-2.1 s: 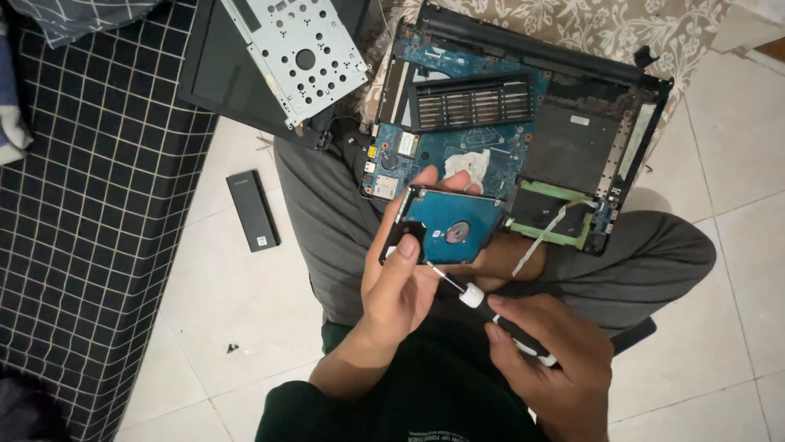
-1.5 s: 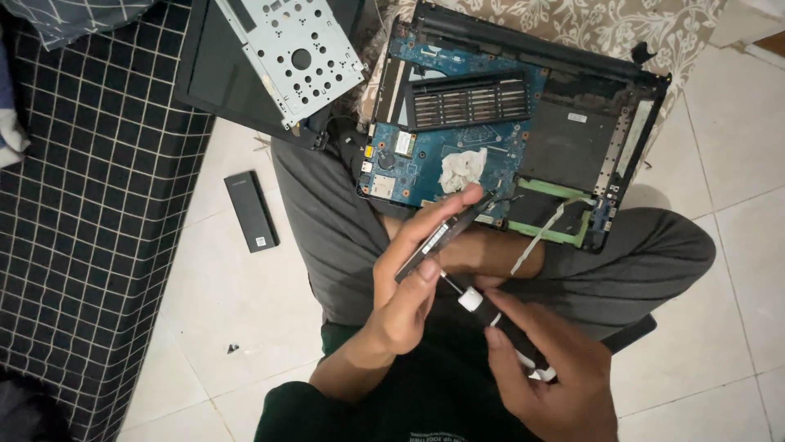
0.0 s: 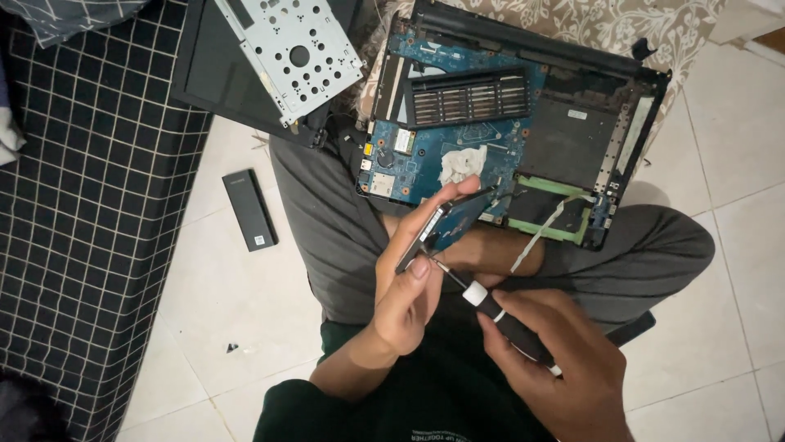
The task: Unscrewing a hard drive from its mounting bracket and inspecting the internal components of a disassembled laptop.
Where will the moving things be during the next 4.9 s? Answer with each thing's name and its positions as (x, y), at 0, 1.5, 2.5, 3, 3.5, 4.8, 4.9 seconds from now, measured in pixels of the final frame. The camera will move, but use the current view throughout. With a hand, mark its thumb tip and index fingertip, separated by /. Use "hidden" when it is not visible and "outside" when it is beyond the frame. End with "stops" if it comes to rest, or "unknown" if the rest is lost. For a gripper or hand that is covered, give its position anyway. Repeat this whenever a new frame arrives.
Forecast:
blue 2.5-inch hard drive: (446, 228) (481, 158) (442, 140) (436, 138) stops
black and white screwdriver: (505, 323) (519, 165) (463, 153) (458, 152) (455, 157) stops
dark screwdriver bit case: (467, 97) (467, 97) (471, 116) (471, 118) stops
metal screwdriver bit: (439, 264) (582, 184) hidden hidden hidden hidden hidden
left hand: (422, 259)/(451, 190) (518, 164)/(526, 165) (469, 142)/(470, 119) (465, 141)/(470, 121) (461, 146)/(468, 126) stops
right hand: (482, 326)/(496, 301) (589, 166)/(575, 179) (532, 131)/(518, 101) (534, 126)/(520, 100) (537, 149)/(516, 106) (523, 148)/(536, 84) (522, 148)/(536, 84)

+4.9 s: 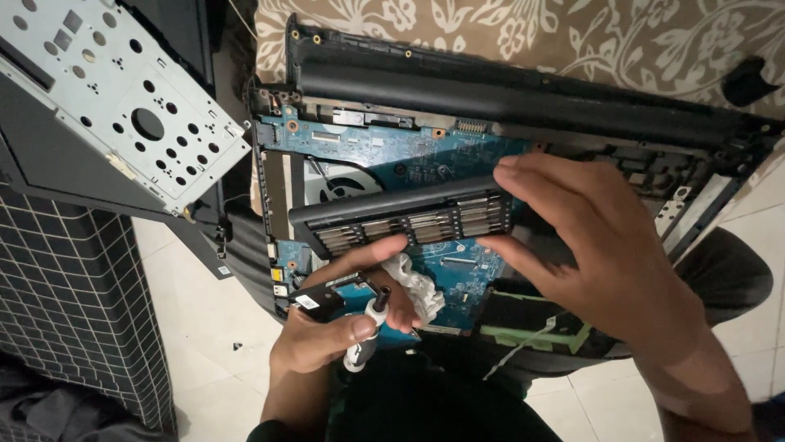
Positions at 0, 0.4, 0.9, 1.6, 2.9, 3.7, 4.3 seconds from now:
blue 2.5-inch hard drive: (334, 301) (334, 299) (334, 295) (333, 298) (303, 327) (309, 325) (288, 325)
black and white screwdriver: (367, 331) (367, 330) (365, 327) (363, 326) (329, 357) (336, 354) (319, 348)
dark screwdriver bit case: (405, 217) (404, 215) (403, 215) (401, 207) (388, 214) (400, 214) (399, 216)
left hand: (368, 324)/(400, 239) (370, 323)/(399, 237) (367, 321)/(397, 233) (365, 324)/(395, 227) (327, 352)/(353, 235) (340, 349)/(364, 254) (318, 345)/(303, 220)
right hand: (483, 248)/(501, 173) (485, 251)/(498, 175) (488, 249)/(498, 171) (499, 248)/(507, 154) (455, 252)/(453, 208) (464, 252)/(474, 163) (475, 249)/(485, 168)

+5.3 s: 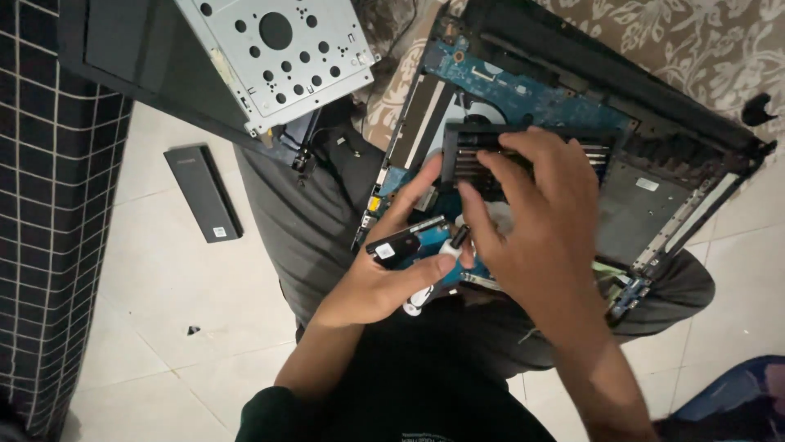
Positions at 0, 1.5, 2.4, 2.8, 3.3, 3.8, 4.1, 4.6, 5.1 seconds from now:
blue 2.5-inch hard drive: (412, 246) (399, 329) outside outside outside outside (431, 428) (435, 392) (422, 416)
black and white screwdriver: (437, 270) (424, 367) outside outside outside outside (478, 406) (541, 392) (506, 415)
metal screwdriver bit: hidden (517, 242) (516, 440) outside outside outside (476, 336) (471, 340) (431, 357)
left hand: (449, 260)/(440, 160) (451, 367)/(467, 277) outside outside outside/(520, 436) outside/(515, 374) outside/(494, 341) (407, 396)/(473, 287) (356, 418)/(454, 302)
right hand: (465, 184)/(484, 157) (552, 242)/(522, 226) outside outside outside (555, 438)/outside (446, 422)/(492, 396) (538, 415)/(559, 375) (494, 425)/(507, 401)

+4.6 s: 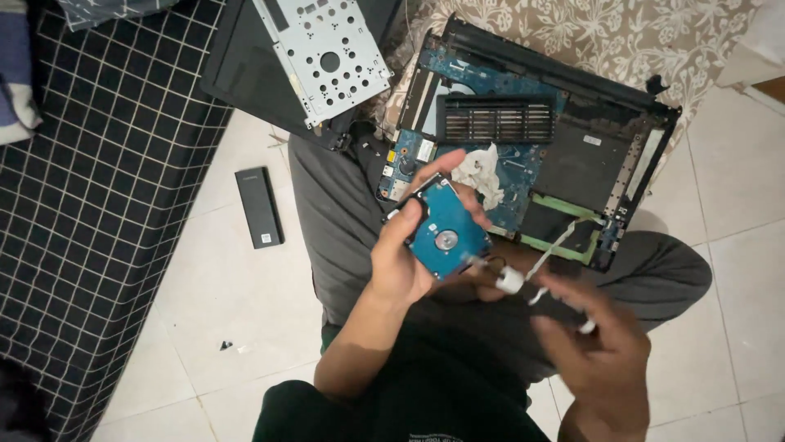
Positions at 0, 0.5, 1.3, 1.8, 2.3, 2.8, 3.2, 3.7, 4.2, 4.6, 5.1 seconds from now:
black and white screwdriver: (540, 298) (509, 309) (492, 311) (496, 322) (499, 331) (503, 325) (491, 321) (507, 319) (507, 325) (511, 327) (501, 323)
metal screwdriver bit: (476, 262) (442, 266) (427, 270) (433, 271) (437, 274) (439, 274) (434, 272) (437, 280) stops
left hand: (417, 205)/(460, 156) (384, 206)/(446, 153) (364, 203)/(454, 156) (361, 213)/(453, 153) (365, 225)/(456, 152) (369, 235)/(468, 158) (366, 235)/(459, 162) (360, 246)/(452, 164) (366, 245)/(458, 169) (367, 245)/(459, 170) (364, 238)/(453, 169)
right hand: (541, 321)/(551, 278) (501, 323)/(508, 293) (480, 327)/(492, 293) (486, 343)/(493, 304) (483, 343)/(494, 309) (491, 330)/(487, 312) (481, 338)/(477, 293) (497, 325)/(503, 308) (486, 329)/(506, 313) (495, 323)/(506, 309) (489, 332)/(496, 309)

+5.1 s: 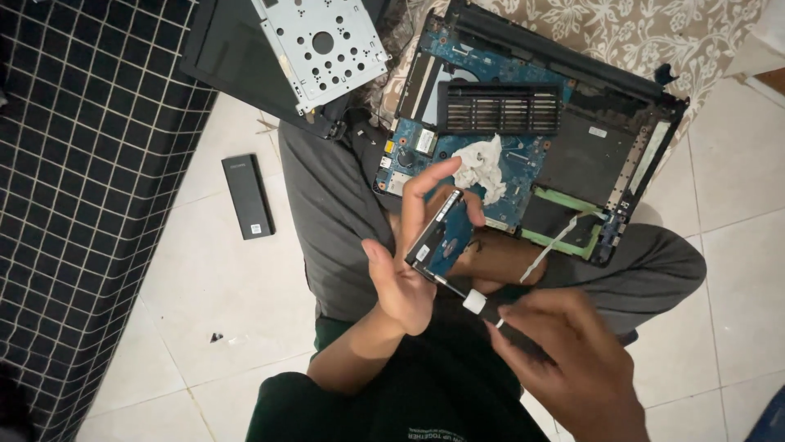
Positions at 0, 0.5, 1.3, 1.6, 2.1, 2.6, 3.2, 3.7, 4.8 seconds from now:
blue 2.5-inch hard drive: (439, 236) (479, 235) (492, 248) (490, 246) (487, 245) (488, 246) (489, 247) (486, 245) (484, 253)
black and white screwdriver: (505, 325) (529, 306) (559, 286) (544, 275) (536, 263) (538, 258) (537, 262) (532, 252) (510, 261)
left hand: (367, 245)/(461, 166) (455, 191)/(485, 205) (448, 195)/(510, 207) (446, 190)/(526, 215) (439, 190)/(496, 198) (444, 191)/(500, 200) (444, 188)/(512, 197) (441, 189)/(504, 191) (480, 230)/(488, 243)
right hand: (492, 335)/(501, 312) (506, 318)/(532, 298) (551, 312)/(657, 313) (529, 296)/(618, 288) (507, 288)/(598, 264) (515, 262)/(597, 246) (490, 298)/(593, 252) (525, 263)/(580, 241) (513, 268)/(561, 249)

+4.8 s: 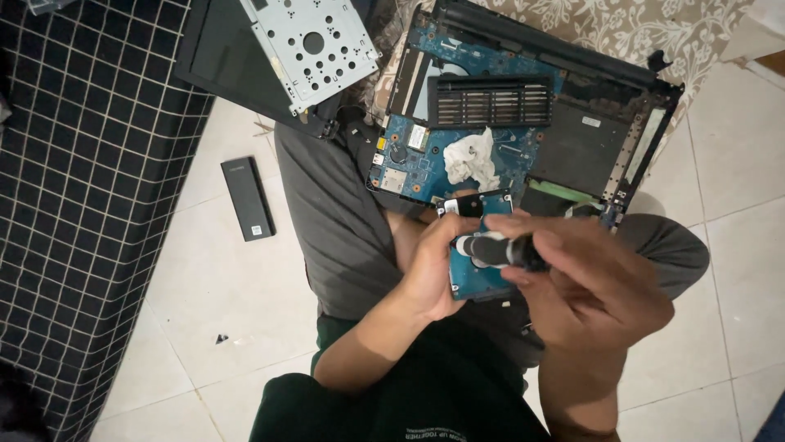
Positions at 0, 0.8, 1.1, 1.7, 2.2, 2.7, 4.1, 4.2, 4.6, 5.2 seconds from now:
blue 2.5-inch hard drive: (478, 246) (484, 251) (479, 242) (473, 241) (460, 230) (488, 228) (468, 226) stops
black and white screwdriver: (495, 249) (507, 241) (541, 231) (543, 213) (614, 229) (610, 225) hidden hidden (604, 195) (620, 188)
metal screwdriver bit: hidden hidden (456, 243) (456, 245) (532, 205) (593, 173) hidden hidden hidden hidden
left hand: (474, 222)/(482, 235) (469, 216)/(492, 228) (436, 196)/(474, 194) (433, 191)/(471, 198) (489, 216)/(500, 189) (517, 220)/(523, 200) (486, 209)/(499, 188) (481, 206)/(498, 186) stops
right hand: (500, 257)/(544, 235) (498, 254)/(548, 228) (547, 247)/(629, 214) (564, 220)/(609, 172) (649, 256)/(666, 232) (609, 227)/(623, 233) (591, 205)/(594, 160) (593, 206)/(595, 158) (599, 204)/(596, 155) (623, 194)/(600, 147)

